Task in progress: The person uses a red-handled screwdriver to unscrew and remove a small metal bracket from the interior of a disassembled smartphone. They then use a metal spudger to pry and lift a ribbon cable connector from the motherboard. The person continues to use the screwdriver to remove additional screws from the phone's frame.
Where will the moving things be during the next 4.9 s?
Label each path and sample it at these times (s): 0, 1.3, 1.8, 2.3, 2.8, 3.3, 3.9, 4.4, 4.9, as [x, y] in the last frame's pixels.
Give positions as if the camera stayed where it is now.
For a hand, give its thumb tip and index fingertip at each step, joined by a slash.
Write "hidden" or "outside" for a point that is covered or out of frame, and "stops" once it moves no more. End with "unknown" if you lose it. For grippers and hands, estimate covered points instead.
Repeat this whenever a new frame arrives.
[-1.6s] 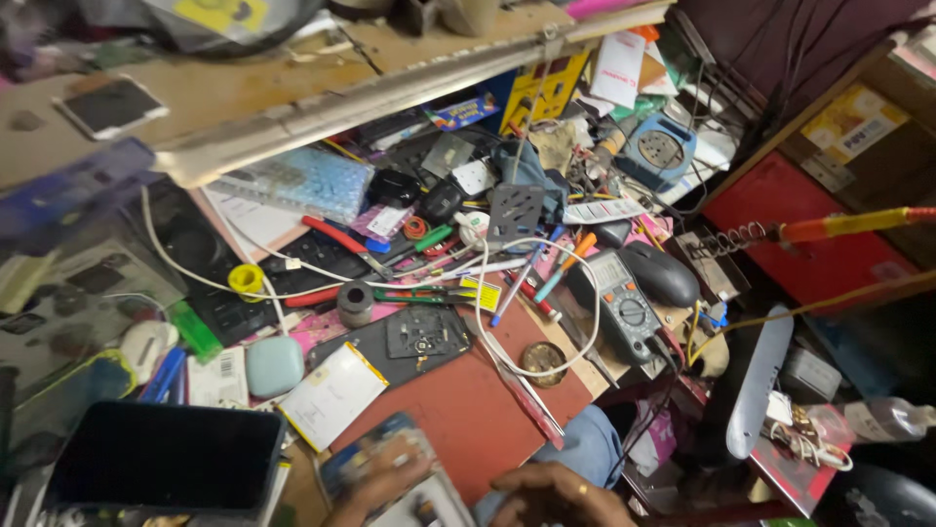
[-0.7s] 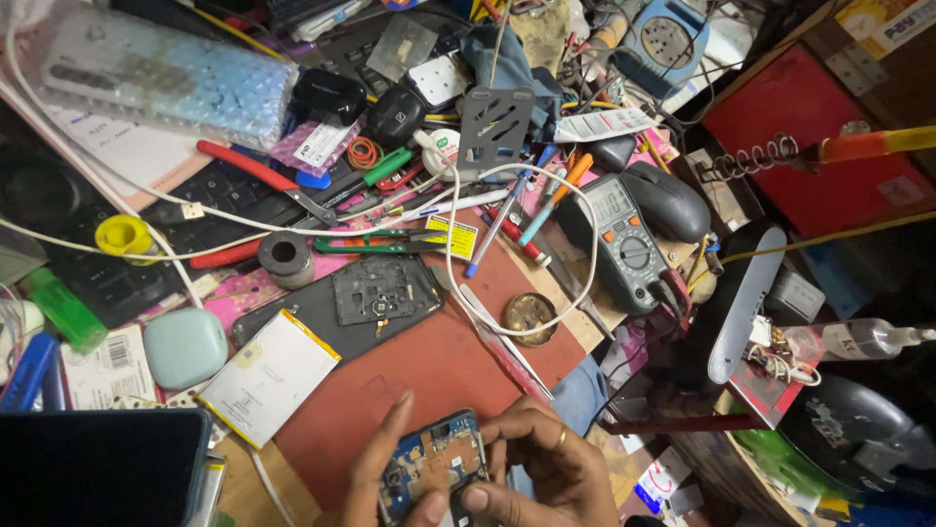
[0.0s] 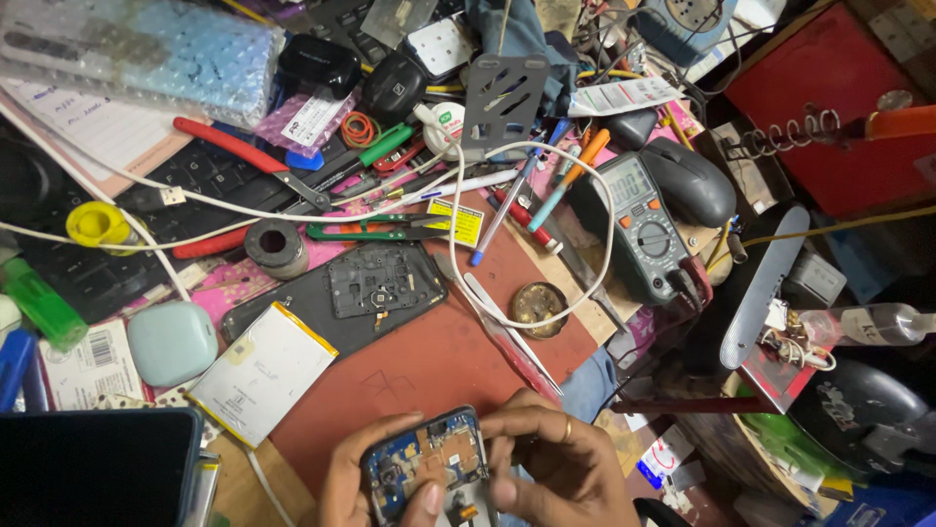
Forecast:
disassembled smartphone with exposed motherboard: [434, 480] [464, 496] [448, 486] [447, 441] [449, 431] [469, 433] [484, 445] [462, 451] [463, 445]
left hand: [432, 477]/[400, 426] [464, 509]/[442, 454] [444, 496]/[413, 441] [415, 458]/[388, 419] [409, 450]/[384, 406] [427, 450]/[406, 417] [435, 480]/[424, 449] [420, 462]/[419, 440] [419, 458]/[419, 434]
right hand: [489, 491]/[484, 431] [492, 511]/[493, 465] [497, 514]/[489, 443] [511, 393]/[503, 372] [484, 351]/[467, 321] [472, 252]/[428, 236] [479, 253]/[449, 235] [464, 428]/[417, 404] [462, 414]/[416, 396]

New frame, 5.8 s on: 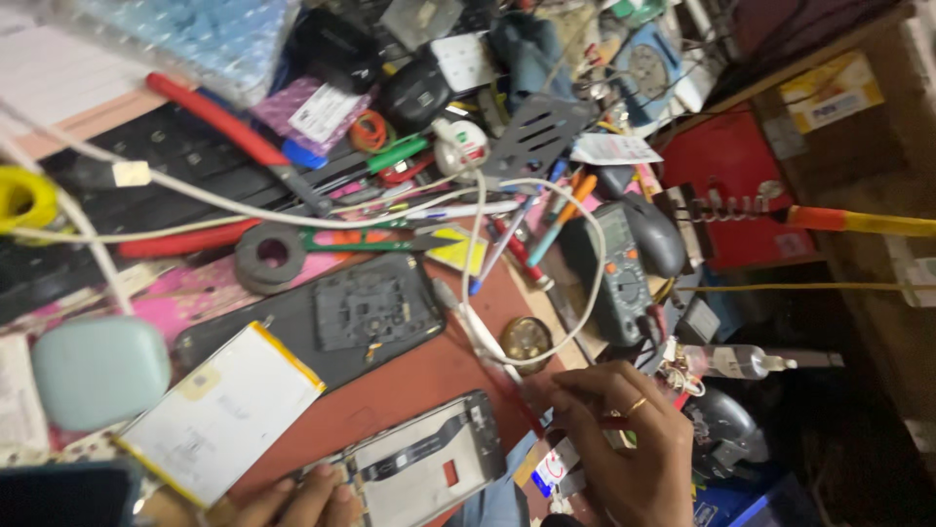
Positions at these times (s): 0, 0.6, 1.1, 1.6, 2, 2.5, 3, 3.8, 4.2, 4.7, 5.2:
disassembled smartphone with exposed motherboard: [395, 468] [397, 464] [414, 467] [418, 470] [417, 476] [421, 477] [414, 474] [408, 475] [408, 474] [406, 472] [400, 471]
red-handled screwdriver: [519, 253] [519, 253] [576, 289] [551, 475] [501, 481] [492, 481] [426, 481] [376, 482] [396, 491] [363, 496] [348, 495]
left hand: [347, 501]/[346, 483] [347, 487]/[346, 477] [359, 507]/[356, 478] [368, 510]/[359, 486] [371, 510]/[364, 491] [379, 516]/[370, 500] outside/[359, 485] outside/[361, 471] outside/[359, 471] outside/[354, 467] outside/[347, 468]
right hand: [570, 389]/[569, 368] [537, 304]/[533, 283] [610, 315]/[621, 299] [571, 457]/[556, 431] [489, 488]/[484, 465] [490, 481]/[480, 459] [455, 488]/[466, 427] [488, 485]/[503, 467] [479, 447]/[435, 444] [468, 453]/[500, 452] [430, 465]/[476, 441]

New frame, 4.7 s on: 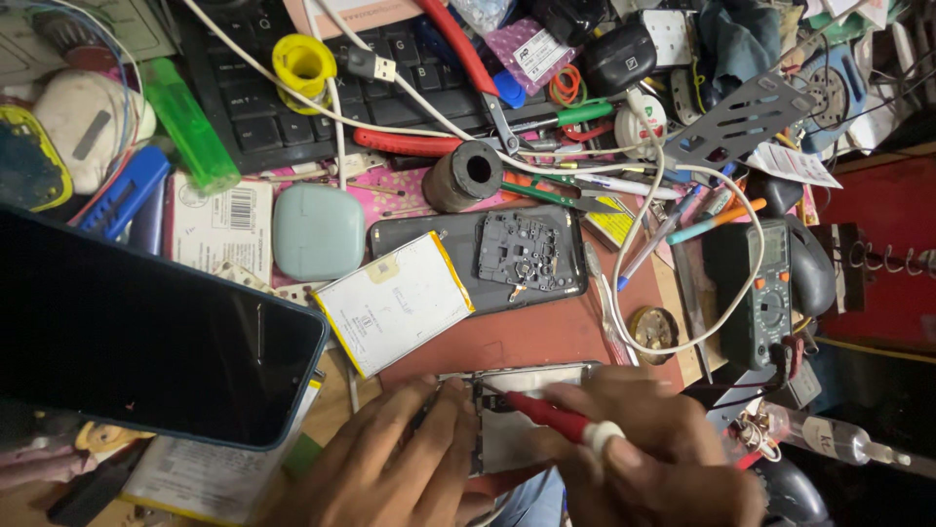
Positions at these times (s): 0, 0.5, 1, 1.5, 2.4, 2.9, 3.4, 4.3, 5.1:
disassembled smartphone with exposed motherboard: [503, 425] [498, 422] [495, 421] [489, 425] [489, 425] [487, 426] [486, 433] [485, 454] [484, 454]
red-handled screwdriver: [550, 416] [545, 404] [534, 406] [528, 394] [535, 393] [529, 410] [680, 437] [547, 461] [525, 477]
left hand: [485, 487]/[458, 404] [478, 484]/[453, 402] [472, 481]/[452, 402] [444, 460]/[447, 401] [440, 459]/[443, 404] [444, 473]/[443, 414] [440, 474]/[425, 400] [433, 460]/[421, 424] [442, 461]/[425, 433]
right hand: [592, 422]/[636, 429] [554, 420]/[618, 411] [540, 422]/[604, 412] [548, 418]/[604, 425] [553, 398]/[619, 406] [562, 424]/[593, 413] [714, 441]/[708, 395] [522, 431]/[507, 402] [498, 444]/[487, 398]

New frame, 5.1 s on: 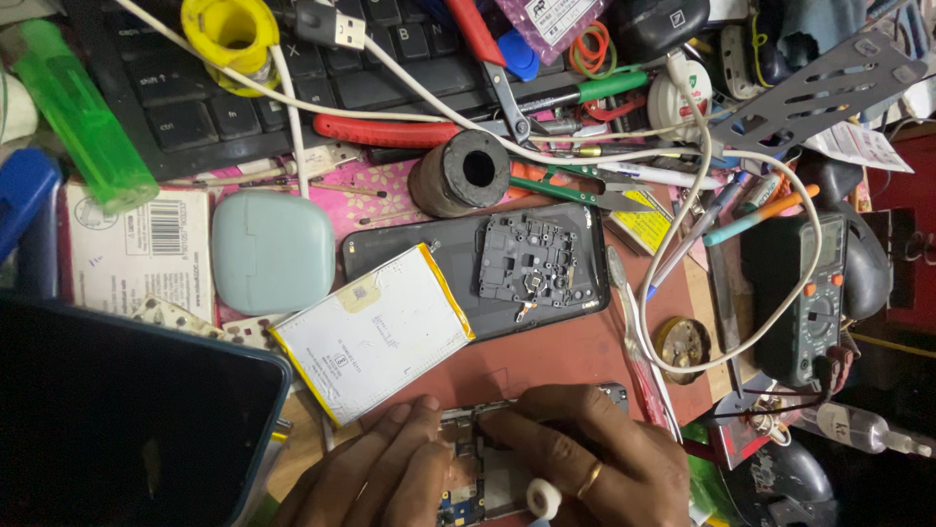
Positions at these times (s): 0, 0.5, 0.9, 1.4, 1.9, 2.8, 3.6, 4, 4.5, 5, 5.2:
disassembled smartphone with exposed motherboard: [494, 463] [496, 459] [500, 457] [499, 455] [472, 436] [463, 400] [470, 402] [472, 402] [476, 394] stops
red-handled screwdriver: [543, 501] [545, 501] [552, 513] [533, 497] [765, 410] [653, 411] [650, 416] [642, 399] [591, 385] [605, 388] [606, 384]
left hand: [448, 469]/[429, 440] [456, 461]/[431, 441] [456, 454]/[434, 435] [451, 462]/[434, 429] [420, 436]/[427, 398] [522, 448]/[514, 345] [530, 452]/[517, 327] [534, 451]/[520, 327] [540, 454]/[540, 362] [544, 449]/[543, 355] [547, 448]/[539, 356]
right hand: [511, 460]/[499, 409] [516, 466]/[497, 416] [519, 482]/[496, 424] [505, 458]/[487, 414] [739, 422]/[763, 368] [644, 410]/[716, 392] [615, 409]/[695, 390] [643, 414]/[675, 378] [629, 431]/[637, 401] [649, 440]/[631, 369] [649, 426]/[629, 368]

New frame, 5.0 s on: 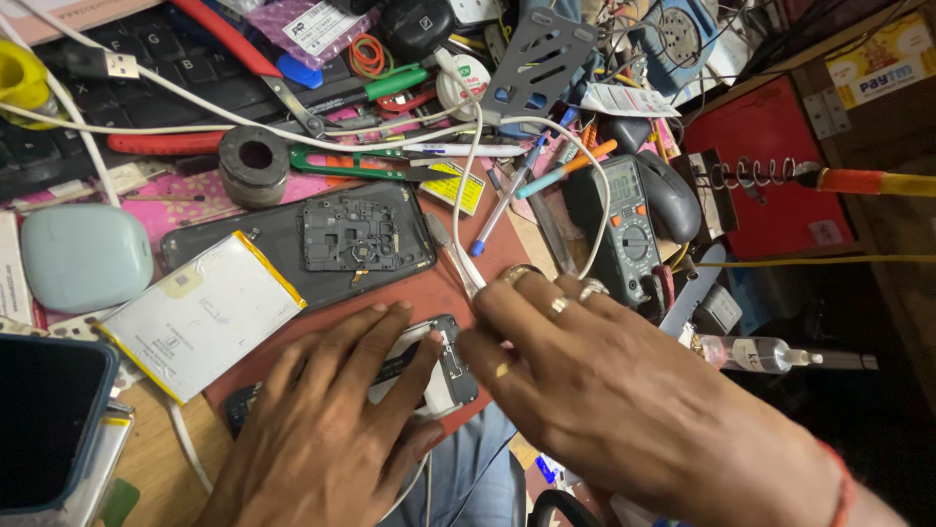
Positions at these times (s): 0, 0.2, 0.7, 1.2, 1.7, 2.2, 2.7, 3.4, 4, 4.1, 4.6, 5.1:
red-handled screwdriver: [462, 348] [473, 347] [471, 349] [479, 346] [472, 350] [474, 353] [478, 351] [471, 350] [483, 346] [492, 349] [484, 372] [470, 369]
left hand: [439, 427]/[424, 339] [442, 425]/[422, 341] [439, 426]/[422, 338] [448, 421]/[419, 330] [438, 425]/[427, 342] [439, 422]/[427, 339] [437, 423]/[428, 340] [444, 417]/[427, 337] [442, 420]/[431, 339] [445, 417]/[432, 337] [398, 382]/[413, 347] [394, 384]/[418, 367]
right hand: [507, 385]/[485, 327] [514, 376]/[494, 329] [501, 377]/[482, 329] [558, 445]/[496, 339] [548, 427]/[493, 346] [555, 423]/[498, 346] [561, 416]/[500, 340] [535, 423]/[484, 351] [556, 462]/[490, 354] [569, 468]/[501, 356] [562, 459]/[492, 371] [546, 442]/[487, 368]

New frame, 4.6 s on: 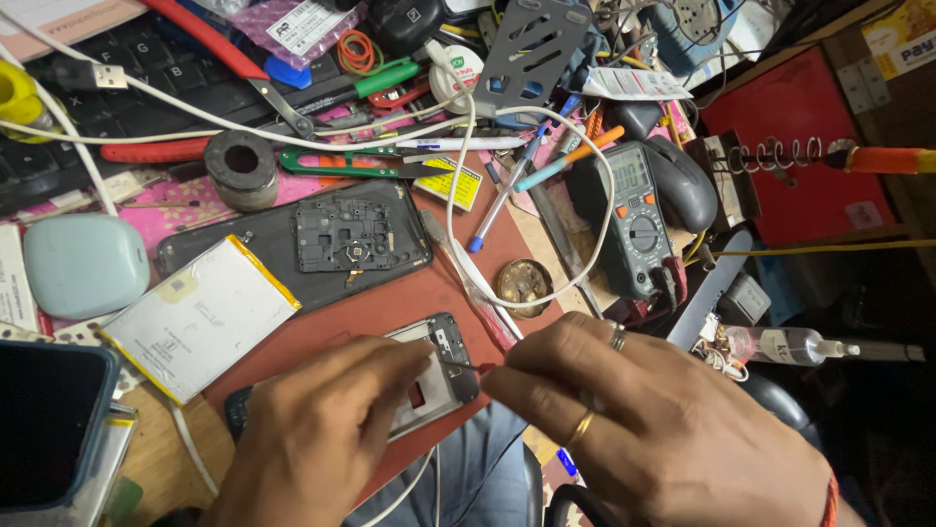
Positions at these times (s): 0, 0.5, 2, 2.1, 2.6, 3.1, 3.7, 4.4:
disassembled smartphone with exposed motherboard: [354, 389] [357, 395] [352, 390] [353, 390] [353, 389] [346, 387] [337, 395] [334, 390]
red-handled screwdriver: [481, 369] [471, 365] [457, 346] [463, 355] [464, 359] [474, 361] [544, 373] [585, 385]
left hand: [400, 378]/[414, 342] [398, 379]/[422, 362] [452, 397]/[445, 355] [453, 404]/[445, 351] [428, 389]/[437, 336] [435, 387]/[431, 364] [429, 392]/[423, 372] [419, 400]/[405, 383]
right hand: [565, 460]/[489, 368] [550, 441]/[488, 364] [526, 426]/[480, 349] [518, 429]/[477, 347] [514, 414]/[476, 338] [554, 462]/[487, 363] [620, 456]/[559, 373] [634, 447]/[608, 386]

